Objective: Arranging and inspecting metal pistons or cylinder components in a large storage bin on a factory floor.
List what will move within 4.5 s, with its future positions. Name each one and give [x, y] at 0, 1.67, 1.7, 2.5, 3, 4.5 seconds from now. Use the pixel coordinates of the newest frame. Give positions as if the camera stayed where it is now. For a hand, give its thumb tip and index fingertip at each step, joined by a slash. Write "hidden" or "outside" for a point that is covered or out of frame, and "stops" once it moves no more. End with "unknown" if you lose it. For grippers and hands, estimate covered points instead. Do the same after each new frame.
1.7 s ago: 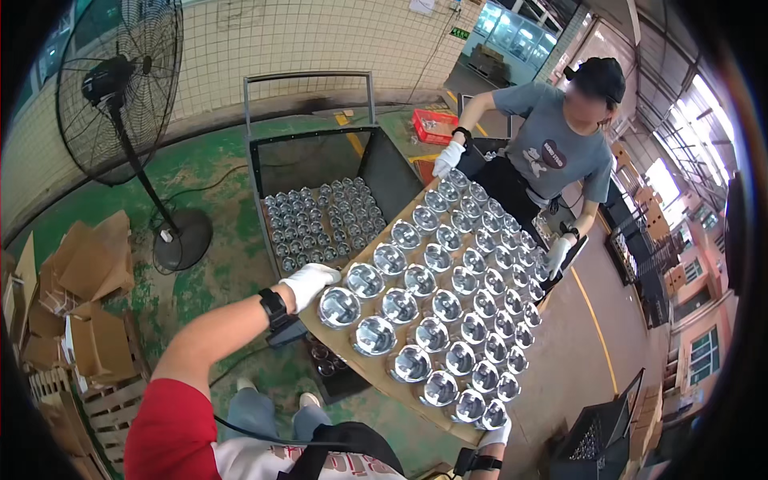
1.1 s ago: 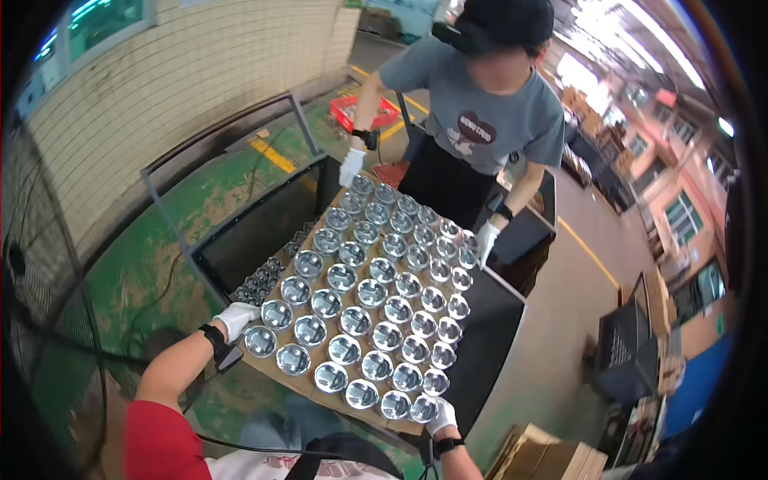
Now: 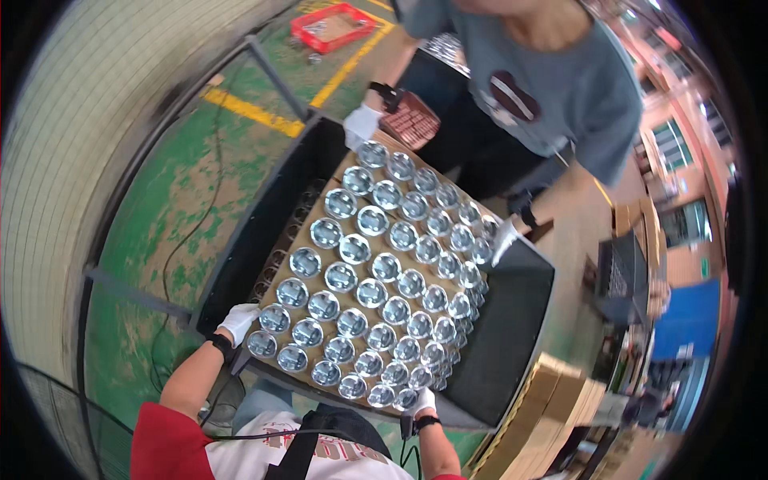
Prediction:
cardboard tray of pistons: [378, 276] [361, 289] [360, 288] [352, 289] [368, 283] [368, 283]
left hand: [260, 312]/[259, 309] [245, 304]/[240, 317] [244, 305]/[239, 319] [212, 305]/[212, 317] [226, 381]/[207, 359] [338, 356]/[333, 353]
right hand: [418, 380]/[411, 380] [401, 400]/[397, 395] [400, 401]/[397, 396] [375, 408]/[375, 404] [356, 401]/[363, 401] outside

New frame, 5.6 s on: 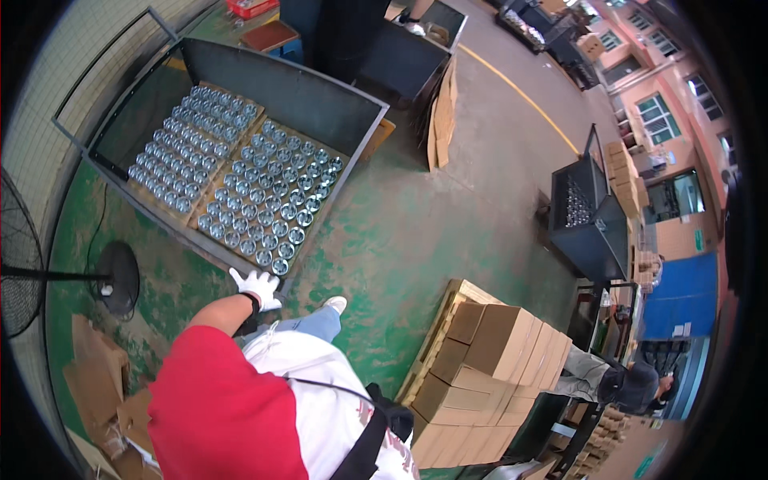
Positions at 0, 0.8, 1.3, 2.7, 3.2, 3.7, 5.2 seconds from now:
left hand: [281, 305]/[275, 280] [346, 236]/[341, 232] [422, 177]/[418, 176] [478, 83]/[474, 85] [463, 70]/[466, 74] [432, 40]/[437, 44] [417, 17]/[417, 22]
right hand: [392, 416]/[393, 412] [444, 329]/[445, 327] [493, 222]/[490, 226] [526, 104]/[525, 107] [507, 57]/[507, 57] [473, 9]/[473, 10] outside

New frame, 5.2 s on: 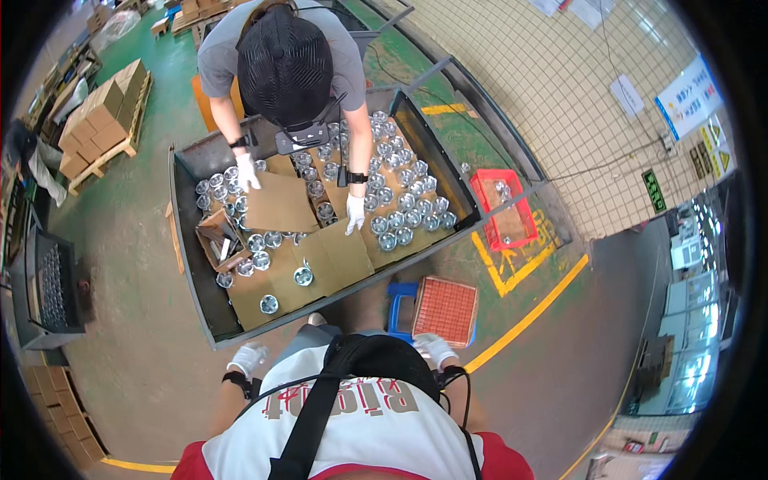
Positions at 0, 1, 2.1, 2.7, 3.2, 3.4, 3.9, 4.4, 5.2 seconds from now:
shiny metal piston: hidden [317, 243] [317, 243] [317, 243] [322, 237] [328, 244] [337, 242] [332, 254] [337, 252]
left hand: [269, 354]/[265, 351] [334, 399]/[328, 398] [289, 407]/[289, 404] [329, 415]/[331, 413] [381, 404]/[383, 400] [385, 409]/[387, 406] [375, 398]/[376, 394] [357, 404]/[362, 398] [358, 396]/[362, 391]
right hand: [416, 341]/[413, 338] [422, 277]/[427, 275] [423, 327]/[424, 323] [366, 298]/[370, 289] [327, 248]/[334, 226] [334, 253]/[337, 235] [352, 247]/[344, 230] [335, 268]/[336, 263] [339, 267]/[342, 263]

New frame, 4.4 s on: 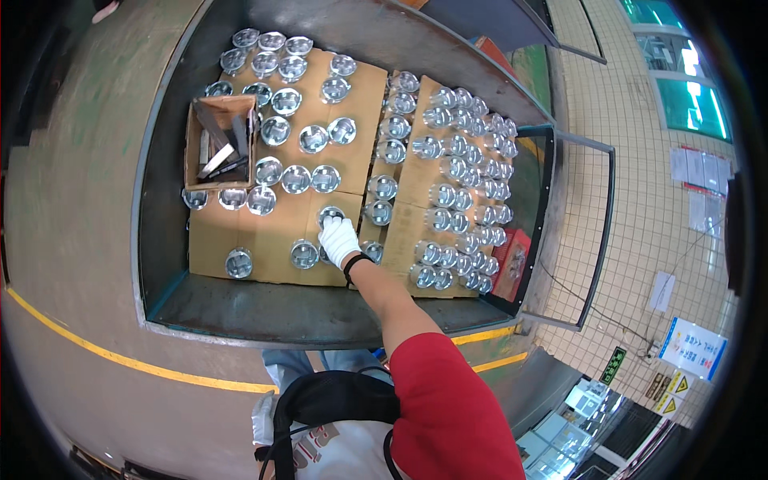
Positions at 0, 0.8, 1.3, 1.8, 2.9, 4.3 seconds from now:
shiny metal piston: [331, 217] [338, 221] [337, 221] [338, 222] [344, 241] hidden
left hand: [268, 400]/[274, 392] [274, 395]/[278, 388] [261, 396]/[261, 390] [142, 262]/[121, 241] [166, 248]/[161, 255] [155, 261]/[150, 270]
right hand: [325, 236]/[329, 230] [331, 240]/[336, 237] [331, 238]/[335, 234] [332, 246]/[334, 242] [330, 259]/[333, 248] [311, 186]/[312, 169]

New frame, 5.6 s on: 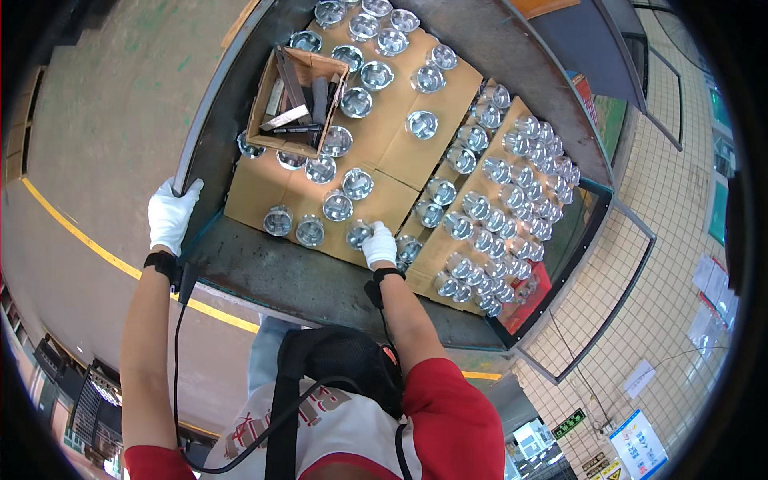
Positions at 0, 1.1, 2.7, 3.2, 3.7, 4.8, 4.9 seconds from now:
small cardboard box of tools: [296, 101] [296, 101] [487, 247] [495, 276] [511, 290] stops
left hand: [200, 183]/[189, 189] [229, 191]/[211, 197] [184, 170]/[170, 146] [215, 286]/[216, 277] [389, 325]/[384, 317] [295, 285]/[295, 278] [282, 314]/[282, 306]
right hand: [371, 234]/[373, 226] [277, 178]/[280, 161] [464, 266]/[456, 259] [463, 282]/[451, 276] [470, 302]/[467, 301] [428, 268]/[424, 261] [421, 263]/[416, 258]

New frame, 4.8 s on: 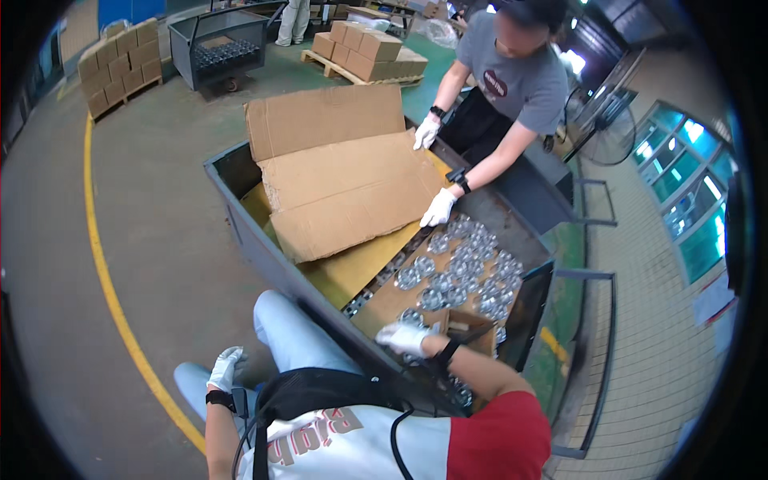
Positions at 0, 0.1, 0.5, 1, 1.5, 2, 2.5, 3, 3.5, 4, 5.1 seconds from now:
small cardboard box of tools: [468, 336] [468, 336] [468, 336] [468, 336] [468, 336] [468, 336] [468, 336] [463, 335] [486, 324] [531, 367] [518, 407]
left hand: [240, 352]/[242, 350] [215, 363]/[218, 359] [189, 384]/[192, 377] [207, 417]/[204, 394] [277, 297]/[277, 281] [301, 319]/[299, 301] [306, 308]/[304, 297] [300, 301]/[299, 289] [299, 299]/[299, 288] [313, 297]/[312, 285] [319, 296]/[321, 282]
right hand: [380, 340]/[377, 339] [371, 320]/[367, 322] [347, 318]/[345, 318] [339, 331]/[344, 315] [342, 356]/[339, 331] [369, 360]/[369, 347] [408, 345]/[413, 338] [419, 337]/[437, 344] [448, 343]/[461, 357] [504, 390]/[518, 392] [499, 445]/[512, 439]

